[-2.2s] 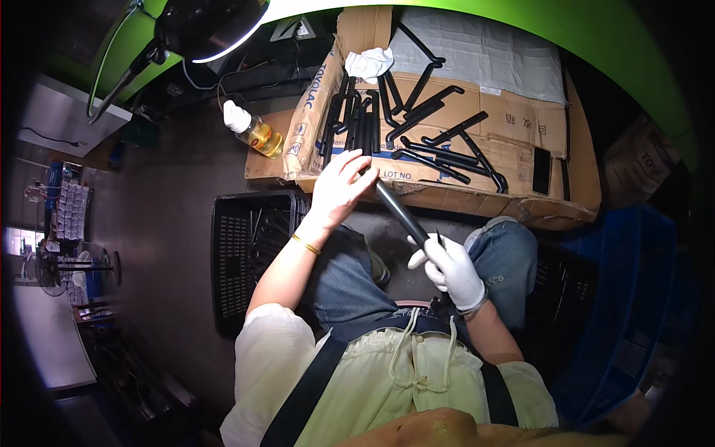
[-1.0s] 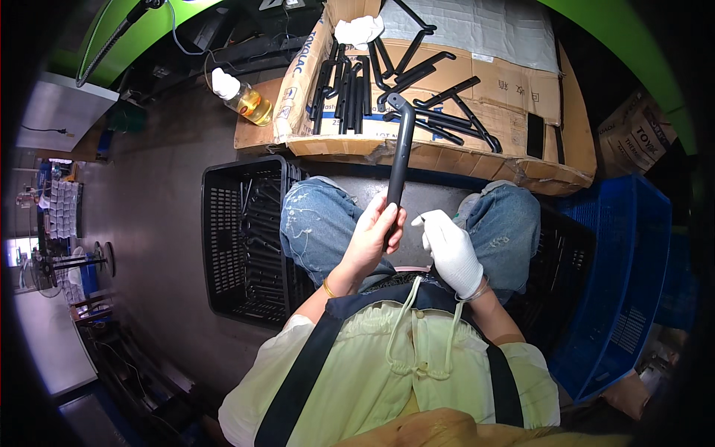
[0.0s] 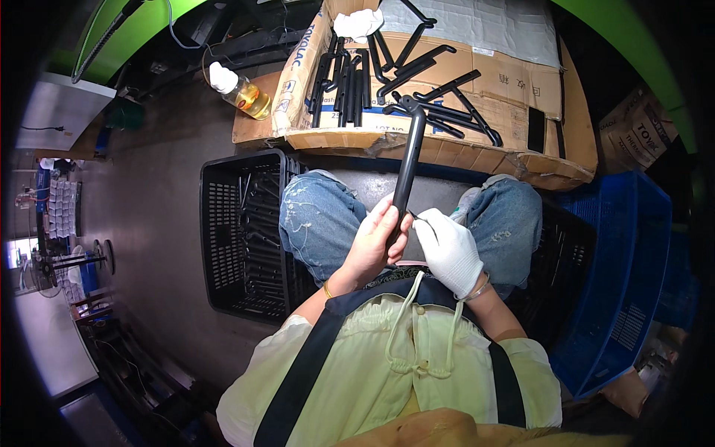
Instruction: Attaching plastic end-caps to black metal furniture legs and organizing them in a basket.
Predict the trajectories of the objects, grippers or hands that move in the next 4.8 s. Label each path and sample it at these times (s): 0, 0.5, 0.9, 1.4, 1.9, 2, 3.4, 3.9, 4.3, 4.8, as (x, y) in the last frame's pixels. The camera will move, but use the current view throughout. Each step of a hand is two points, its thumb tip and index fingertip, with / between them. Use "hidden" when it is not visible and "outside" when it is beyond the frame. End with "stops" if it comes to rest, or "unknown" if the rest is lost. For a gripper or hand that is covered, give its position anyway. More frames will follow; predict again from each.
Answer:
black furniture leg with bent end: (408, 171) (409, 173) (410, 173) (399, 175) (391, 175) (390, 175) (413, 169) (407, 166) (412, 179) (428, 192)
small black trimming knife: (417, 218) (418, 229) (418, 229) (408, 223) (407, 220) (407, 220) (442, 209) (437, 209) (419, 225) (405, 239)
left hand: (397, 210)/(408, 192) (388, 204)/(409, 196) (389, 205)/(408, 196) (390, 208)/(404, 197) (387, 208)/(401, 196) (387, 208)/(401, 196) (398, 204)/(415, 197) (385, 198)/(413, 198) (386, 200)/(411, 203) (392, 205)/(420, 203)
right hand: (420, 228)/(418, 223) (416, 243)/(413, 234) (415, 241)/(412, 235) (406, 238)/(410, 235) (405, 234)/(409, 229) (404, 234)/(409, 228) (433, 215)/(439, 205) (439, 218)/(435, 214) (428, 234)/(427, 235) (415, 252)/(412, 245)

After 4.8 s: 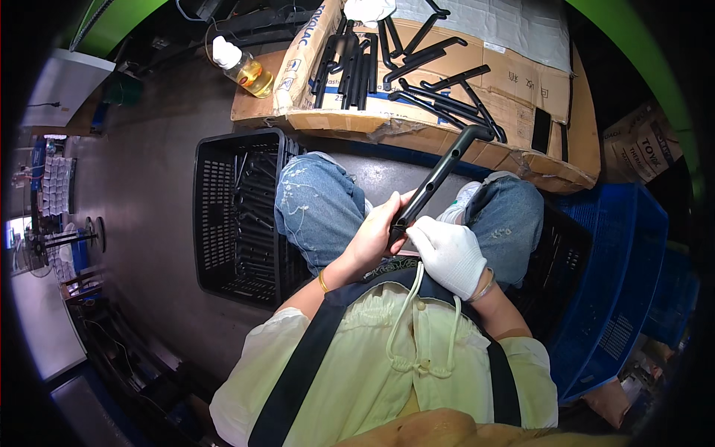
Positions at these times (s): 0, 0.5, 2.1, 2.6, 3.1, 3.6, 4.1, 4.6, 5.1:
black furniture leg with bent end: (432, 182) (438, 184) (439, 160) (413, 155) (422, 156) (411, 156) (426, 231) (364, 228) (375, 247)
small black trimming knife: (406, 228) (403, 228) (446, 188) (416, 211) (415, 214) (422, 208) (483, 200) (432, 188) (416, 203)
left hand: (395, 192)/(423, 192) (398, 193)/(425, 195) (421, 211)/(425, 200) (404, 208)/(405, 177) (408, 212)/(405, 178) (407, 208)/(406, 181) (396, 234)/(413, 250) (388, 177)/(398, 176) (403, 194)/(411, 201)
right hand: (416, 243)/(412, 235) (413, 246)/(409, 233) (434, 182)/(425, 184) (419, 231)/(419, 225) (418, 237)/(420, 227) (423, 218)/(425, 215) (483, 168)/(462, 180) (429, 200)/(424, 195) (420, 222)/(417, 209)

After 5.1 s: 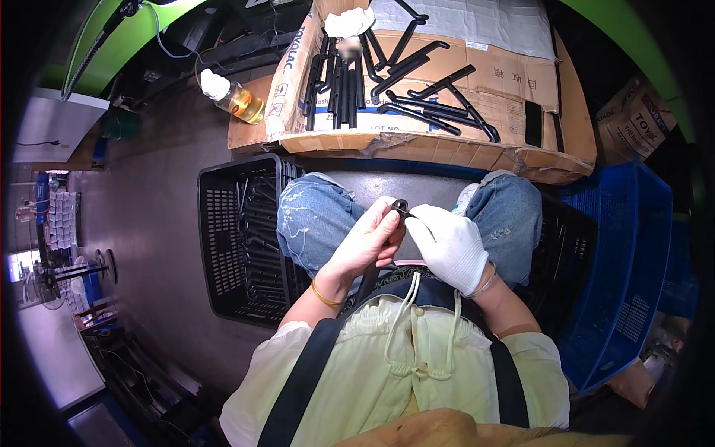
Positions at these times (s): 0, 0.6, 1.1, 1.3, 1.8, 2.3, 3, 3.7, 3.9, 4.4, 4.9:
black furniture leg with bent end: (374, 263) (379, 252) (376, 214) (375, 217) (369, 215) (370, 217) (378, 227) hidden hidden hidden hidden
black furniture leg with bent end: (337, 98) (337, 98) (337, 98) (337, 98) (337, 98) (337, 98) (337, 98) (337, 98) (339, 94) (382, 68) (415, 160)
small black trimming knife: (410, 216) (457, 184) (398, 218) (389, 222) (415, 206) (415, 229) (414, 259) hidden hidden hidden (492, 190)
left hand: (395, 209)/(406, 214) (398, 226)/(401, 234) (377, 216)/(379, 214) (378, 222)/(377, 218) (366, 248)/(369, 237) (348, 199)/(377, 193) (337, 159)/(367, 167) (343, 111)/(332, 105) (336, 120)/(320, 113) (363, 99)/(357, 91) (370, 157)/(368, 132)
right hand: (416, 234)/(412, 222) (450, 205)/(448, 201) (404, 236)/(397, 232) (392, 244)/(389, 237) (415, 220)/(413, 220) (375, 205)/(374, 207) (395, 267)/(408, 261) (544, 272)/(536, 270) (533, 268)/(527, 268) (574, 225)/(568, 226) (469, 184)/(457, 173)

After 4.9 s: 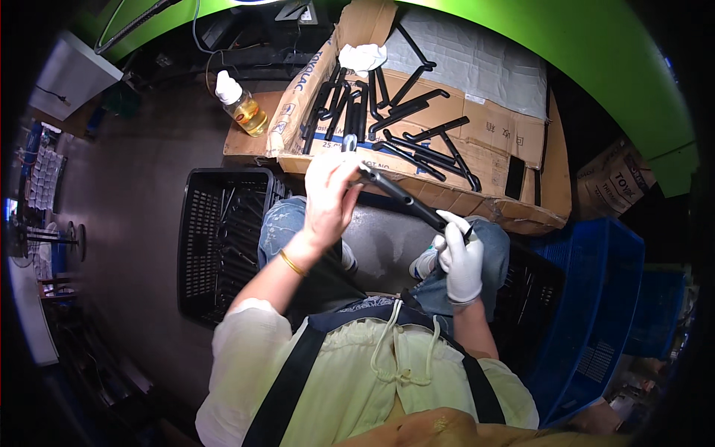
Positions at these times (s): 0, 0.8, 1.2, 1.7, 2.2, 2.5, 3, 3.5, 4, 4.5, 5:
black furniture leg with bent end: (404, 199) (396, 202) (415, 220) (419, 226) (420, 229) (419, 230) (414, 220) (399, 208) (413, 205) (387, 198) (393, 196)
small black trimming knife: (468, 234) (414, 253) (392, 260) (387, 259) (382, 262) (383, 263) (403, 254) (405, 250) (420, 251) (397, 258) (392, 256)
left hand: (363, 190)/(365, 167) (380, 234)/(391, 229) (375, 228)/(402, 234) (376, 229)/(403, 237) (377, 231)/(403, 240) (376, 232)/(402, 243) (370, 226)/(401, 234) (367, 228)/(391, 222) (395, 256)/(394, 241) (378, 246)/(380, 217) (382, 253)/(379, 219)
right hand: (448, 226)/(438, 215) (414, 261)/(411, 243) (403, 268)/(401, 263) (396, 276)/(395, 267) (396, 277)/(393, 266) (398, 277)/(394, 266) (396, 271)/(392, 264) (391, 255)/(399, 244) (405, 226)/(415, 240) (393, 260)/(393, 261) (392, 269)/(393, 265)

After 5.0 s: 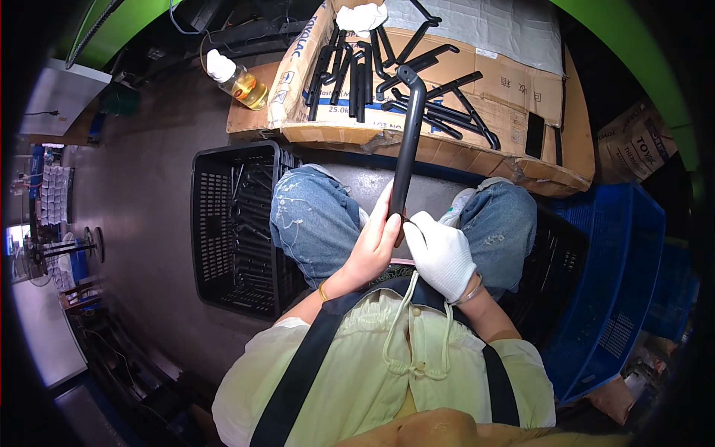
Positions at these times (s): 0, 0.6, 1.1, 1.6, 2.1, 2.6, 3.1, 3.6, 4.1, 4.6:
black furniture leg with bent end: (407, 156) (401, 161) (419, 224) (362, 243) (371, 259) (372, 262) (373, 250) (381, 204) (376, 206) (373, 208)
small black trimming knife: (410, 222) (405, 219) (477, 211) (418, 203) (408, 213) (409, 217) (402, 217) (394, 216) (382, 223) (417, 202)
left hand: (399, 220)/(394, 183) (394, 217)/(393, 192) (384, 237)/(399, 247) (378, 192)/(391, 188) (395, 208)/(401, 214) (399, 211)/(403, 218) (396, 224)/(396, 231) (372, 209)/(380, 209) (376, 227)/(374, 219) (371, 247)/(371, 233)
right hand: (411, 237)/(411, 233) (406, 231)/(410, 230) (471, 177)/(462, 181) (422, 214)/(416, 206) (413, 230)/(411, 217) (414, 233)/(413, 223) (438, 210)/(438, 208) (397, 226)/(394, 219) (386, 238)/(385, 233) (409, 220)/(407, 217)

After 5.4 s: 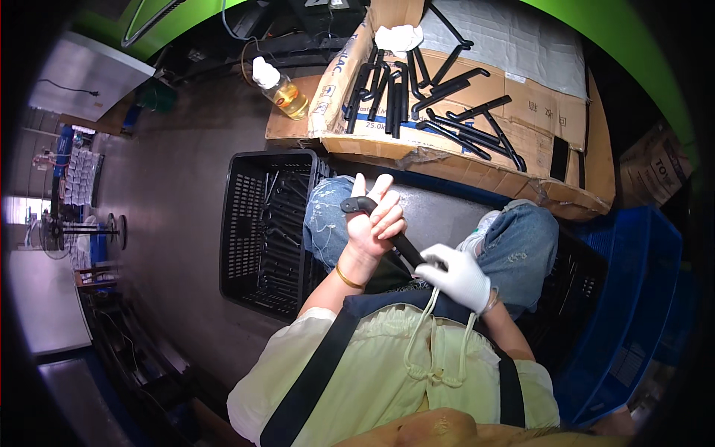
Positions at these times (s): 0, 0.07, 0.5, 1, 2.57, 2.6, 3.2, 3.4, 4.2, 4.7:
black furniture leg with bent end: (399, 240) (404, 247) hidden hidden (528, 317) (528, 318) (520, 326) (510, 329) (519, 307) (519, 309)
left hand: (359, 173)/(375, 196) (364, 171)/(381, 194) (431, 172)/(458, 180) (394, 126)/(390, 119) unknown
right hand: (421, 267)/(425, 257) (418, 279)/(424, 267) (499, 256)/(497, 258) (524, 320)/(520, 326) (523, 309)/(520, 318) (523, 309)/(521, 319) (516, 317)/(512, 325) (507, 323)/(504, 332) (515, 303)/(514, 314) (514, 303)/(512, 314)

